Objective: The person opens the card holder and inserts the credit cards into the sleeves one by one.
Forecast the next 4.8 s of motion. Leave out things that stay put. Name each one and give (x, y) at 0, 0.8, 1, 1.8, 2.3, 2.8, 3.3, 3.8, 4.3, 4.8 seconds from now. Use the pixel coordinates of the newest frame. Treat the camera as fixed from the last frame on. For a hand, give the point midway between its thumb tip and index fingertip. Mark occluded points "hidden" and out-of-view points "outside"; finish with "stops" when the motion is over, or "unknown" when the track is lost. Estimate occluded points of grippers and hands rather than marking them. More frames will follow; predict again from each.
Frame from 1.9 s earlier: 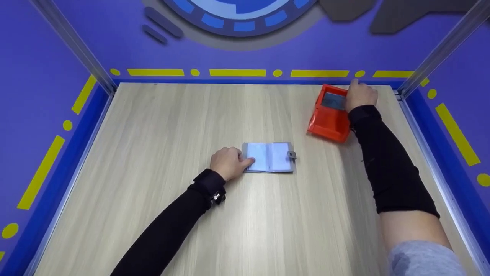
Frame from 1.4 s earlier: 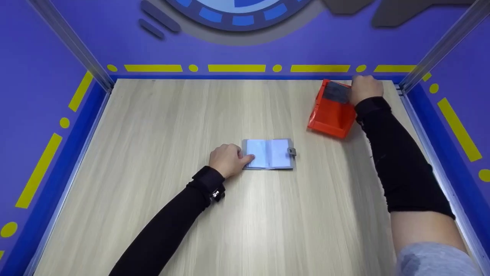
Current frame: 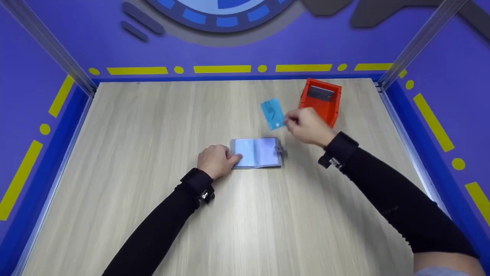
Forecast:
teal credit card: (273, 113) (265, 148) (263, 149) (256, 150) (252, 150) (246, 151) stops
right hand: (286, 127) (280, 156) (279, 158) (273, 159) (267, 160) (263, 163) (260, 162) (272, 141) (274, 145) (275, 146)

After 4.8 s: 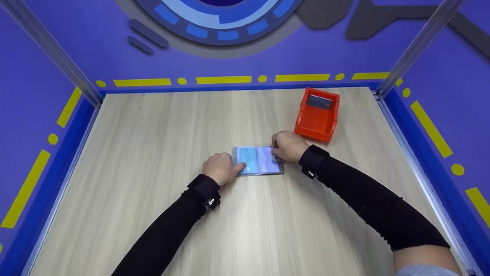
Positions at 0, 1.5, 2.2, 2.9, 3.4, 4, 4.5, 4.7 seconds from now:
right hand: (275, 153) (267, 146) (252, 151) (254, 152) (276, 136) (330, 103) (335, 99) (335, 99)

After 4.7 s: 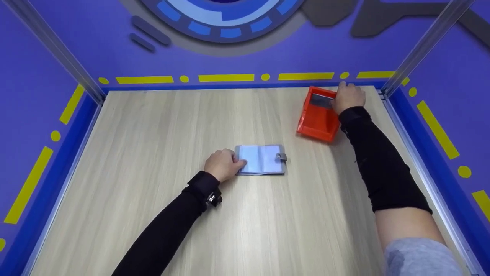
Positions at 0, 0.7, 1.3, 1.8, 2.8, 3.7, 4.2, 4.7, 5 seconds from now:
teal credit card: (323, 101) (322, 100) (324, 97) (313, 96) (271, 153) (269, 156) (268, 158) (260, 158) (258, 158)
right hand: (339, 98) (339, 96) (341, 96) (323, 105) (286, 158) (285, 164) (283, 167) (276, 170) (275, 169)

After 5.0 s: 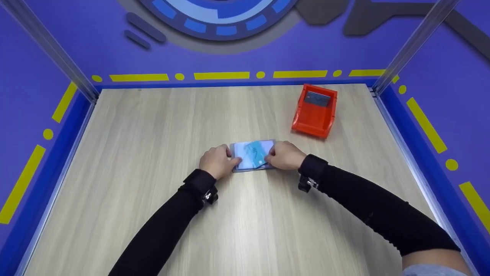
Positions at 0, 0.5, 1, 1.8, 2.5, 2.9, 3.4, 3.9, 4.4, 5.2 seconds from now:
right hand: (272, 165) (271, 162) (271, 161) (263, 164) (272, 150) (280, 157) (286, 146) (261, 141) (242, 147) (254, 159)

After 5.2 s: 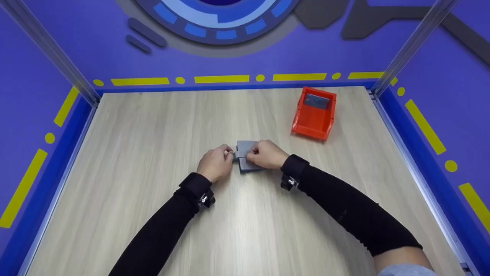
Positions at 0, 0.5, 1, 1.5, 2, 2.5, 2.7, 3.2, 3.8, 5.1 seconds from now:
gray card holder: (248, 156) (250, 157) (248, 155) (250, 154) (261, 131) (252, 127) (248, 141) (248, 152) (252, 153) (253, 152)
left hand: (235, 156) (238, 159) (238, 162) (240, 163) (238, 160) (239, 162) (239, 163) (237, 159) (247, 161) (247, 164)
right hand: (255, 161) (259, 156) (257, 154) (256, 153) (263, 133) (258, 134) (252, 148) (253, 151) (271, 157) (274, 153)

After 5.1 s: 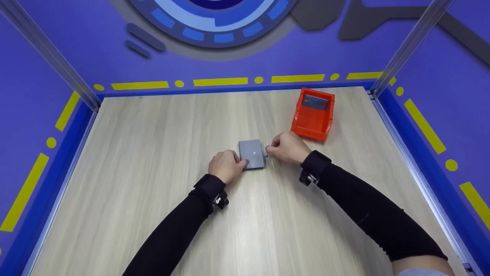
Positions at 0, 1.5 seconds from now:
right hand: (273, 154) (258, 157)

